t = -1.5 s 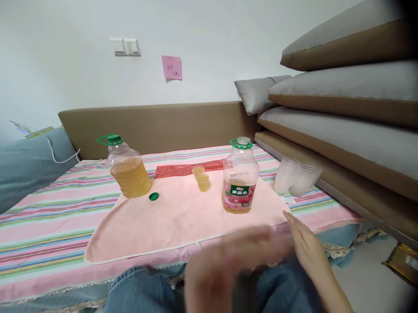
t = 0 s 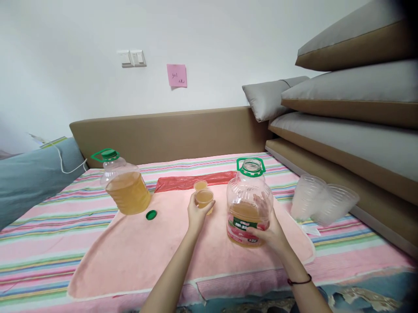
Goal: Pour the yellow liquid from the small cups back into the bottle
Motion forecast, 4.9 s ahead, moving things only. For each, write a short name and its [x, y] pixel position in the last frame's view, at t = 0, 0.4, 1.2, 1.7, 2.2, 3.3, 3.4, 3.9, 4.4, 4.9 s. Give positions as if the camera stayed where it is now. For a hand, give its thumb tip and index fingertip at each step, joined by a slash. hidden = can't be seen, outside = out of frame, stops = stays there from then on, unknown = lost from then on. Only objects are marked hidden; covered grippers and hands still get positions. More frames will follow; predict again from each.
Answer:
small clear plastic cup: [204, 202] [205, 201] [220, 169] [224, 165] [230, 164] [232, 163] [232, 163] [233, 162] stops
left hand: [214, 201]/[202, 192] [218, 202]/[206, 187] [235, 168]/[223, 155] [239, 166]/[226, 152] [246, 165]/[232, 151] [248, 166]/[235, 151] [248, 167]/[236, 151] stops

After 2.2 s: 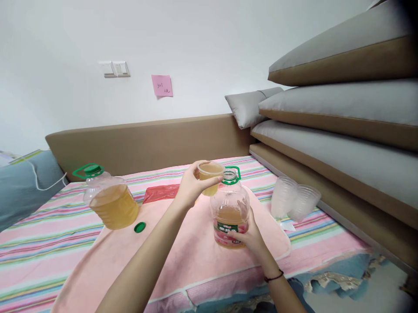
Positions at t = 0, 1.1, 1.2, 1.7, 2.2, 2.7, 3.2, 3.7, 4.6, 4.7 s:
small clear plastic cup: [210, 177] [212, 176] [212, 176] [212, 175] [212, 174] [211, 173] [211, 171] [211, 169] [210, 166] [210, 166]
left hand: [224, 178]/[212, 164] [225, 179]/[215, 164] [226, 179]/[216, 164] [226, 179]/[218, 164] stops

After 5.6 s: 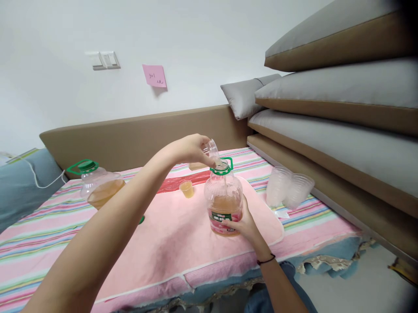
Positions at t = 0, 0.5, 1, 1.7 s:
small clear plastic cup: [203, 155] [207, 154] [212, 150] [208, 154]
left hand: [217, 167]/[212, 156] [222, 167]/[214, 155] [221, 167]/[219, 153] [222, 168]/[215, 156]

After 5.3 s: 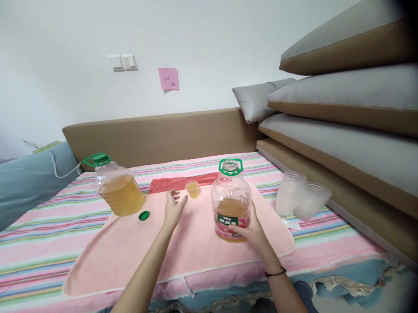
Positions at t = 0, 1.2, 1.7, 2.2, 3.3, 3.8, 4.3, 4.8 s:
small clear plastic cup: [193, 190] [192, 186] [193, 170] [204, 166] [211, 166] [211, 165] [212, 164] [213, 161]
left hand: [188, 195]/[179, 190] [200, 187]/[193, 181] [204, 173]/[199, 162] [218, 168]/[212, 157] [226, 167]/[219, 158] stops

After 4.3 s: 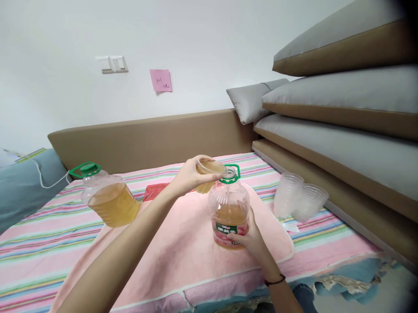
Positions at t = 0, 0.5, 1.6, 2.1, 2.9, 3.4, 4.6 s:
small clear plastic cup: [208, 175] [209, 172] [208, 169] [207, 168] [208, 165] [208, 163] [212, 158]
left hand: [223, 175]/[214, 163] [221, 176]/[216, 163] [227, 176]/[220, 164] [229, 176]/[219, 164] [231, 176]/[223, 168] stops

